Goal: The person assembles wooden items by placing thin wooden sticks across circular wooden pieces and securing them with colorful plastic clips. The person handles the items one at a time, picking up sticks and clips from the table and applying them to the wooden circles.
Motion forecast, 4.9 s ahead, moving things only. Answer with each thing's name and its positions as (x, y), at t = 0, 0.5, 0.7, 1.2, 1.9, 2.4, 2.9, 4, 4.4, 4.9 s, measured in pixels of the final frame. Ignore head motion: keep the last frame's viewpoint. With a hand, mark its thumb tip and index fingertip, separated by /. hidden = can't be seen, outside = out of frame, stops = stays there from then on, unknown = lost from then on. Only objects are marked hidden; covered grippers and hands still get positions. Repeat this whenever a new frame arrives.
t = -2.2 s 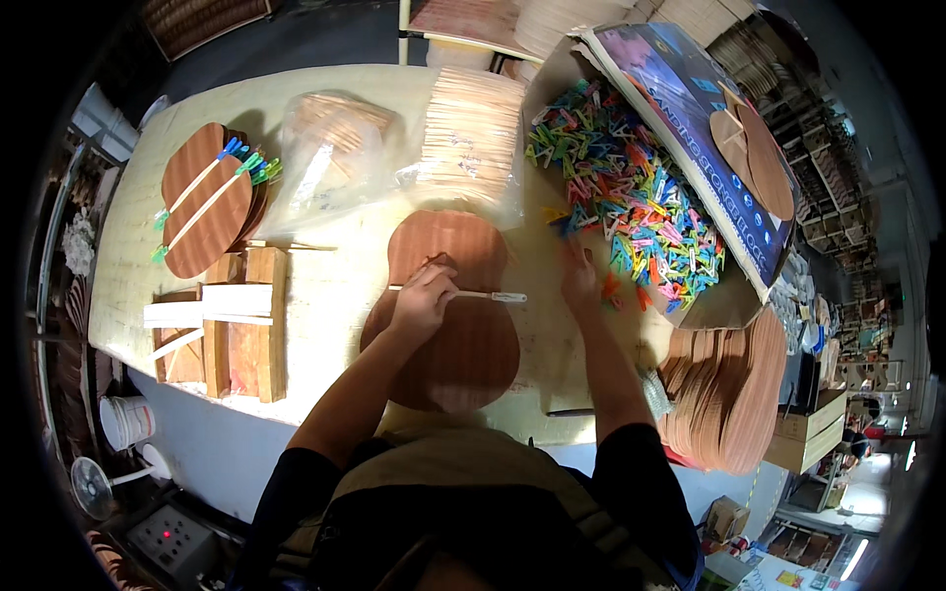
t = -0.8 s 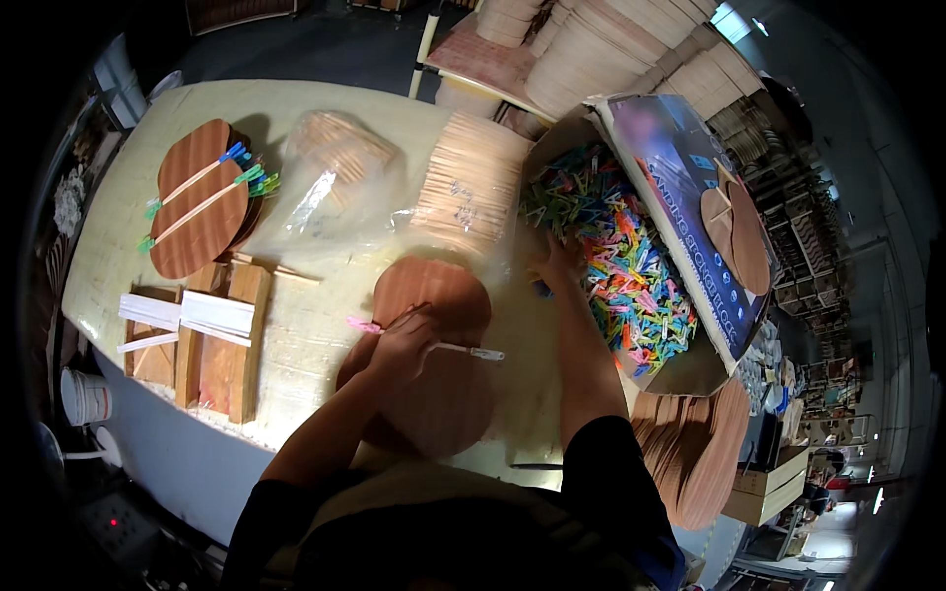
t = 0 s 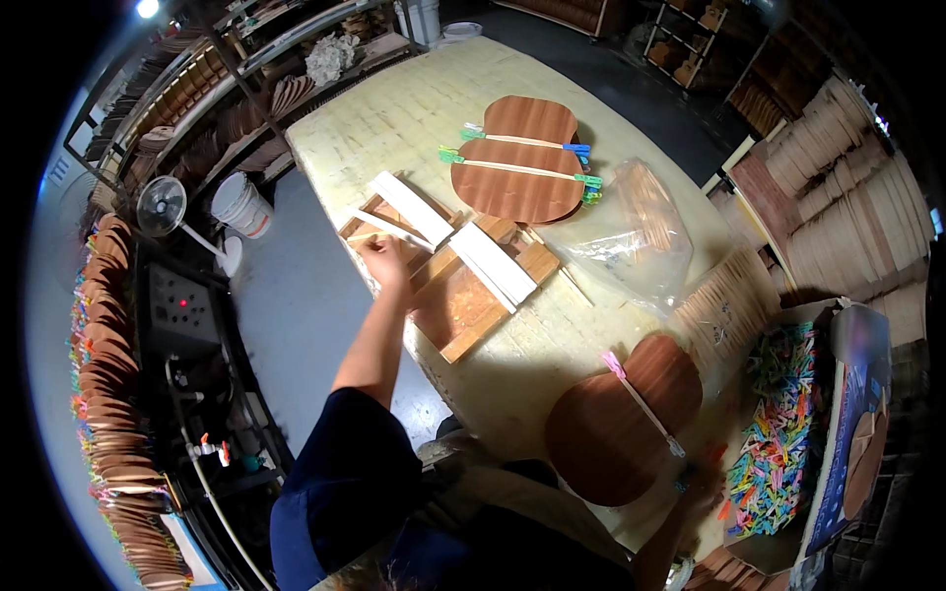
guitar-shaped wooden panel: (624, 418) (624, 418) (624, 418) (624, 418) (624, 418) (624, 418) (624, 418) (585, 228) (522, 153) (529, 154)
short thin wooden stick: (645, 406) (645, 406) (645, 406) (645, 406) (645, 406) (645, 406) (645, 406) (601, 199) (528, 125) (528, 126)
long thin wooden stick: hidden (377, 225) (506, 259) (617, 441) (613, 436) (611, 434) hidden (574, 245) (515, 150) (526, 156)
white plastic clip: (676, 446) (676, 446) (676, 446) (676, 446) (676, 446) (676, 446) (676, 446) (670, 235) hidden hidden
pink plastic clip: (613, 365) (613, 365) (613, 365) (613, 365) (613, 365) (613, 365) (613, 365) (533, 167) hidden hidden
yellow plastic clip: hidden hidden hidden (641, 478) (645, 481) hidden hidden (665, 291) (587, 164) (589, 166)
light blue plastic clip: hidden hidden hidden hidden (707, 471) (677, 398) (573, 391) (497, 216) (450, 146) (451, 146)
left hand: (390, 236)/(383, 241) (378, 223)/(380, 227) (485, 280)/(483, 276) (610, 436)/(613, 436) (611, 436)/(610, 434) (612, 439)/(613, 437) (616, 434)/(622, 437) (496, 283)/(498, 274) (465, 171)/(463, 175) (672, 581)/(705, 583)
right hand: (706, 467)/(714, 465) (667, 492)/(672, 491) (663, 499)/(661, 496) (654, 488)/(651, 484) (696, 456)/(697, 460) (673, 388)/(691, 385) (557, 370)/(554, 365) outside outside outside

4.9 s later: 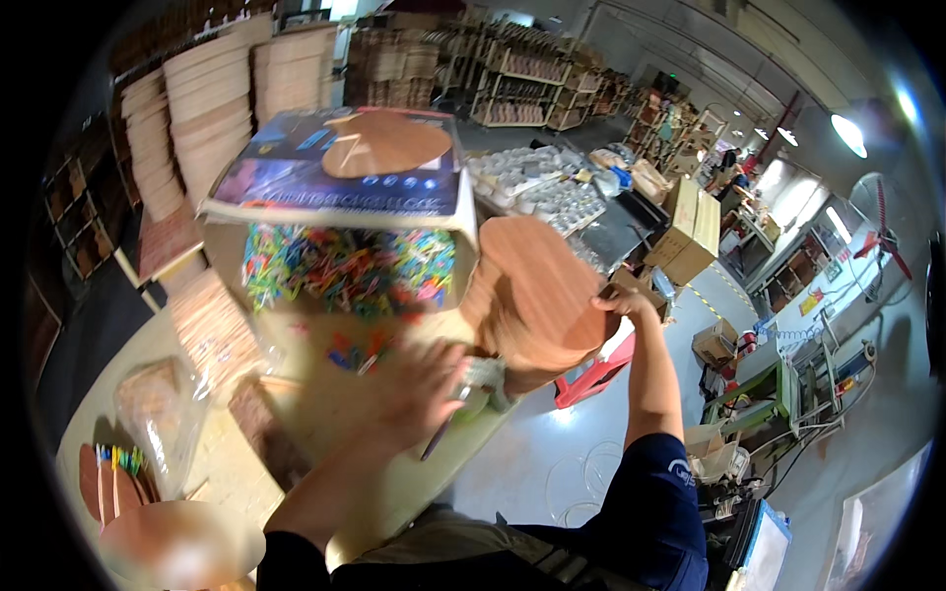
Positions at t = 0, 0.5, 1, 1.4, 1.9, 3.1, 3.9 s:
guitar-shaped wooden panel: (544, 284) (588, 270) (311, 462) (290, 463) stops
short thin wooden stick: hidden hidden hidden hidden (204, 566) (278, 449) (276, 452)
blue plastic clip: hidden hidden hidden hidden hidden (323, 372) (231, 430)
left hand: (451, 401)/(452, 360) (527, 370)/(526, 319) (284, 499)/(270, 485) (246, 530)/(231, 528) (201, 572)/(206, 571) (282, 445)/(281, 447) (286, 445)/(282, 444)
right hand: (591, 305)/(610, 285) (659, 272)/(657, 264) (389, 425)/(388, 417) (361, 373)/(360, 360) (362, 377)/(364, 367) (324, 405)/(326, 406) (235, 426)/(232, 425)

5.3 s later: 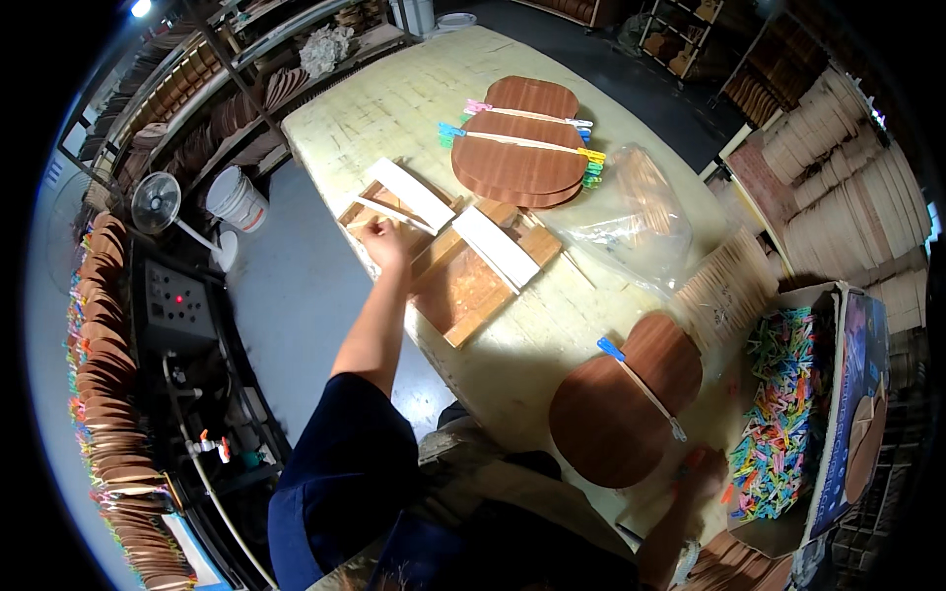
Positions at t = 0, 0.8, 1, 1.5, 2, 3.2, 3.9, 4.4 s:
guitar-shaped wooden panel: (624, 402) (624, 402) (624, 402) (624, 402) (624, 402) (624, 402) (567, 187) (528, 142)
short thin wooden stick: (645, 389) (645, 389) (645, 389) (645, 389) (645, 389) (645, 389) (575, 160) (545, 118)
long thin wooden stick: (387, 229) (566, 332) (617, 418) (620, 421) (616, 419) (618, 419) (566, 204) (534, 143)
white plastic clip: (677, 430) (677, 430) (677, 430) (677, 430) (677, 430) (677, 430) (646, 188) (599, 132)
blue plastic clip: (610, 349) (610, 349) (610, 349) (610, 349) (610, 349) (610, 349) (503, 141) hidden
pink plastic clip: hidden hidden (665, 479) (663, 467) (663, 467) (663, 467) (660, 237) (611, 163)
light blue plastic clip: hidden hidden hidden (685, 469) (675, 389) (569, 363) (472, 178) (458, 130)
left hand: (385, 217)/(376, 219) (549, 337)/(552, 331) (610, 416)/(612, 414) (614, 417)/(615, 417) (613, 419)/(614, 417) (585, 415)/(599, 408) (491, 244)/(493, 237) (545, 191)/(537, 173)
right hand: (707, 450)/(712, 456) (647, 474)/(654, 467) (664, 476)/(663, 472) (666, 471)/(668, 471) (684, 392)/(694, 381) (777, 511)/(798, 501) outside outside

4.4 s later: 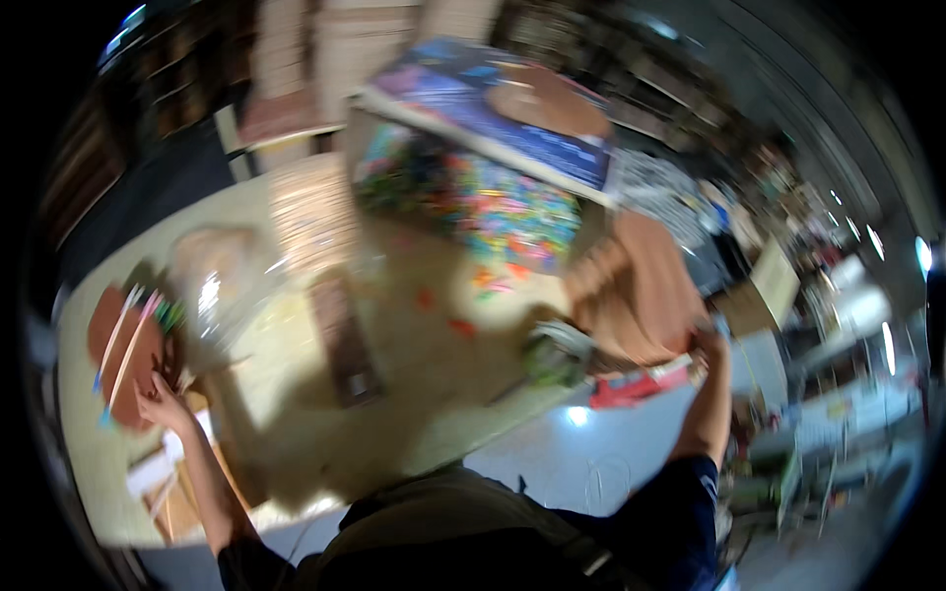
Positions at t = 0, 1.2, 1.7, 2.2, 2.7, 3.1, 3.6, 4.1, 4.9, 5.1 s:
guitar-shaped wooden panel: (658, 288) (391, 357) (357, 368) stops
short thin wooden stick: hidden hidden hidden (204, 448) (335, 360) (348, 353) stops
orange plastic clip: (463, 328) (463, 328) (463, 328) (444, 328) (425, 328) (395, 329) stops
orange plastic clip: (424, 298) (424, 298) (424, 298) (424, 298) (424, 298) (424, 298) (393, 270) (306, 375) (292, 374) (292, 374)
left hand: (162, 370)/(150, 366) (352, 395)/(346, 382) (257, 433)/(247, 434) (194, 451)/(198, 452) (338, 360)/(336, 359) (353, 350)/(353, 352) (358, 350)/(355, 351) (353, 343)/(356, 332) (347, 362)/(342, 330) (332, 384)/(323, 356)
right hand: (690, 325)/(697, 320) (499, 346)/(497, 336) (456, 310)/(453, 298) (452, 329)/(455, 321) (432, 322)/(431, 319) (415, 322)/(412, 322) (387, 282)/(384, 277) (291, 379)/(292, 379) (365, 204)/(357, 179) (369, 204)/(363, 179)

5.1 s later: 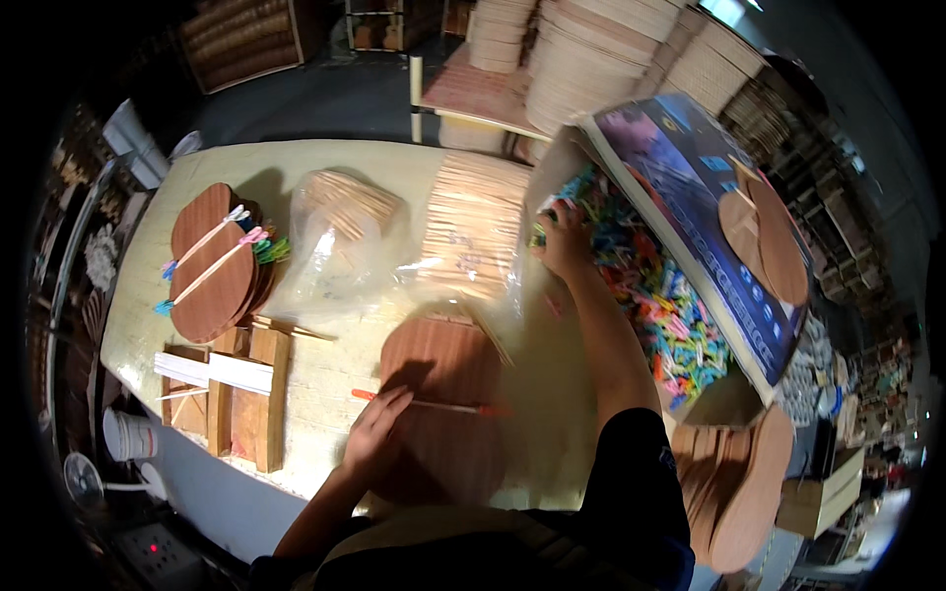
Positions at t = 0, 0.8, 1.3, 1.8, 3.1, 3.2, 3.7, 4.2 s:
long thin wooden stick: hidden (189, 392) (266, 421) (427, 455) (428, 449) (427, 450) (419, 447) (431, 446)
white plastic clip: hidden hidden hidden hidden (540, 375) (493, 374) (377, 394) (154, 309)
handful of colorful clips: (554, 219) (571, 320) (578, 391) stops
left hand: (402, 425)/(408, 398) (191, 401)/(197, 403) (207, 390)/(203, 381) (420, 445)/(421, 445) (423, 441)/(423, 441) (423, 441)/(423, 442) (430, 447)/(433, 433) (418, 447)/(429, 433)
right hand: (539, 246)/(544, 216) (570, 346)/(582, 326) (557, 425)/(561, 425) (519, 468)/(532, 452) (540, 376)/(545, 373) (503, 363)/(508, 360) (354, 385)/(353, 382) (523, 394)/(528, 356)

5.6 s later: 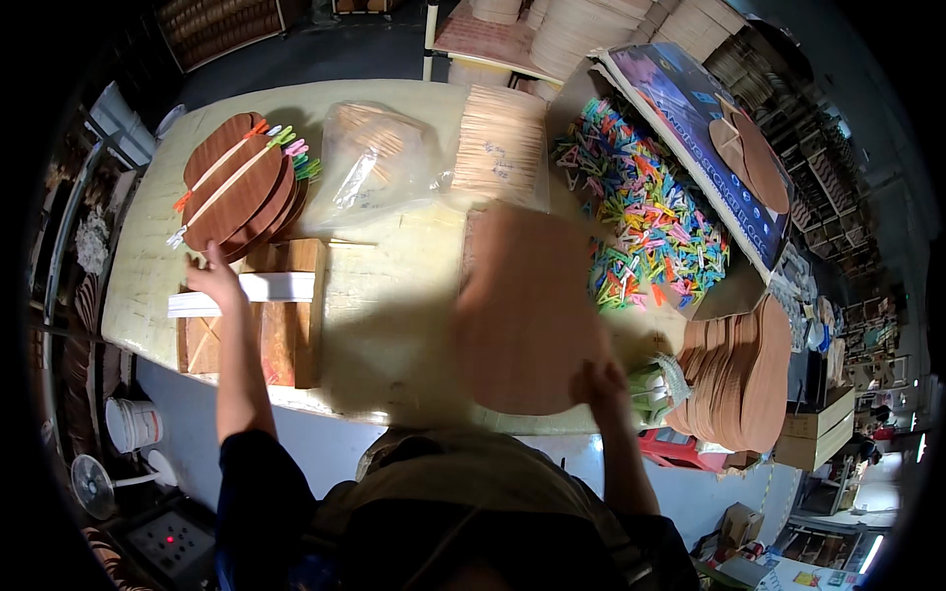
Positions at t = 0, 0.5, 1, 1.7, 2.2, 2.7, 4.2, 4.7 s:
guitar-shaped wooden panel: (529, 310) (484, 303) stops
short thin wooden stick: hidden hidden (277, 299) (488, 289) stops
long thin wooden stick: hidden hidden hidden hidden hidden hidden (207, 317) (208, 265)
lime green plastic clip: hidden hidden hidden hidden (571, 295) (507, 250) (434, 278) (434, 278)
left hand: (220, 247)/(203, 250) (280, 327)/(269, 324) (270, 299)/(273, 301) (494, 289)/(493, 289) (492, 288)/(491, 287) (493, 288)/(493, 286) (203, 317)/(202, 324) (214, 297)/(218, 297)
right hand: (600, 372)/(603, 373) (569, 324)/(574, 319) (571, 312)/(574, 311) (569, 297)/(567, 295) (569, 297)/(566, 290) (509, 238)/(514, 231) (578, 304)/(587, 295) (609, 330)/(598, 330)

